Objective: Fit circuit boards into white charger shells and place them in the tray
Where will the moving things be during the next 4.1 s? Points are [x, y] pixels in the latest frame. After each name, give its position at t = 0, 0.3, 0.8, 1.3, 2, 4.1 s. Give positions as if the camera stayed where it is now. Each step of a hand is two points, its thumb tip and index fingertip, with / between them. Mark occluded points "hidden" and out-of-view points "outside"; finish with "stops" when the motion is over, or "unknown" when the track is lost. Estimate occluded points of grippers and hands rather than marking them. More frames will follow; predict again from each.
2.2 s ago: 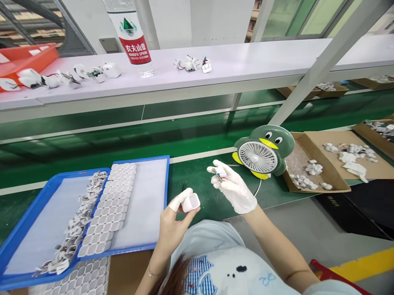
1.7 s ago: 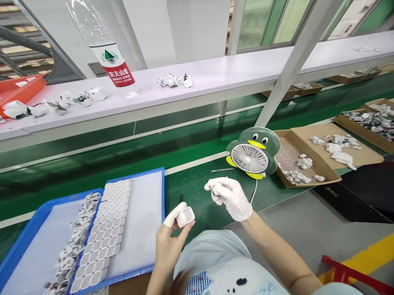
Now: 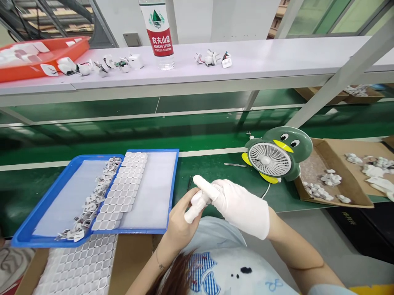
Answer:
white charger shell: [198, 199] [195, 204] [201, 210] [170, 211] [78, 238] hidden
circuit board with white plug cap: [207, 200] [198, 193] [200, 199] [175, 213] hidden hidden
left hand: [200, 206]/[201, 190] [199, 206]/[191, 198] [208, 211]/[201, 209] [179, 215]/[152, 202] [67, 232]/[82, 232] [99, 202]/[87, 190]
right hand: [212, 198]/[193, 179] [217, 203]/[220, 176] [203, 213]/[200, 212] [199, 202]/[196, 190] [149, 222]/[146, 211] [189, 210]/[187, 194]

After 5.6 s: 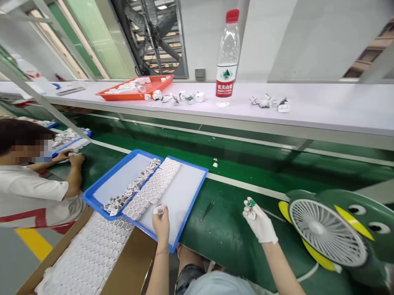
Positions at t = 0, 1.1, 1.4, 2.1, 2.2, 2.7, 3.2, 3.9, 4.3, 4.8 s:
white charger shell: [159, 211] [235, 235] [240, 238] [258, 246] [270, 248] [284, 262] [259, 241] [267, 254] [262, 251] [245, 238]
circuit board with white plug cap: [250, 208] [263, 244] [259, 245] [308, 260] [317, 263] [280, 237] [263, 250] [277, 268] [272, 262] [242, 241]
left hand: [169, 206]/[168, 202] [239, 245]/[236, 223] [244, 247]/[242, 225] [261, 252]/[263, 233] [270, 257]/[275, 244] [282, 253]/[267, 239] [261, 250]/[263, 232] [262, 264]/[269, 247] [263, 263]/[266, 236] [246, 244]/[239, 232]
right hand: [252, 204]/[248, 200] [266, 248]/[264, 241] [263, 249]/[258, 238] [280, 253]/[269, 230] [301, 258]/[316, 229] [280, 264]/[294, 250] [260, 261]/[284, 236] outside/[293, 272] outside/[294, 272] [265, 275]/[266, 245]

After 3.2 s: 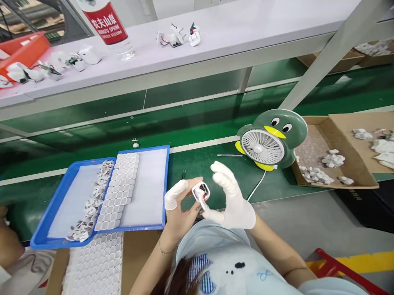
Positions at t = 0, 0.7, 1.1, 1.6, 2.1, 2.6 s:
white charger shell: [201, 192] [197, 203] [190, 203] [186, 198] [144, 201] [66, 265]
circuit board with white plug cap: [203, 197] [206, 208] [199, 207] [184, 202] [129, 197] [72, 273]
left hand: [205, 198]/[201, 183] [206, 207]/[197, 196] [204, 208]/[191, 189] [187, 202]/[179, 197] [137, 196]/[145, 195] [74, 269]/[75, 247]
right hand: [203, 207]/[209, 179] [207, 228]/[203, 209] [204, 232]/[200, 211] [199, 219]/[194, 196] [163, 223]/[161, 206] [55, 261]/[69, 248]

